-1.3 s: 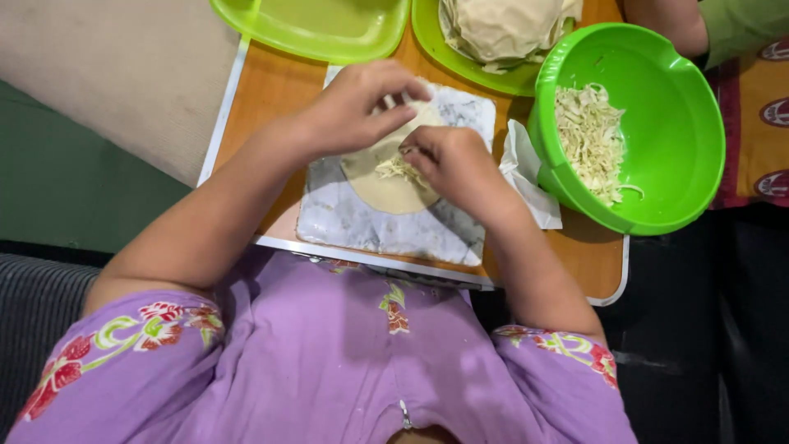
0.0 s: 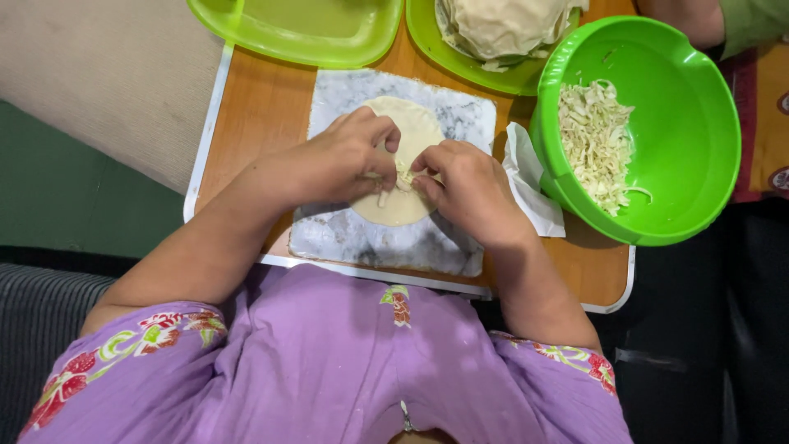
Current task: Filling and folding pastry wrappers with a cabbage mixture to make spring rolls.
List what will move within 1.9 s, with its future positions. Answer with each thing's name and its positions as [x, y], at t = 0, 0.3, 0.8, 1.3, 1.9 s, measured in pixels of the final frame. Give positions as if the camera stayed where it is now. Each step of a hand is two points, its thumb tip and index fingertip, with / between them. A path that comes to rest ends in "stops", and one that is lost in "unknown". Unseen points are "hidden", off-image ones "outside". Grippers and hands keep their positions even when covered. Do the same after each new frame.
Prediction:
left hand: [382, 194]/[386, 188] [381, 200]/[391, 198] [378, 206]/[386, 198] [385, 206]/[383, 200] [388, 175]/[401, 157]
right hand: [417, 182]/[421, 170] [408, 201]/[414, 177] [416, 183]/[420, 177] [413, 177]/[422, 172] [395, 204]/[407, 193]

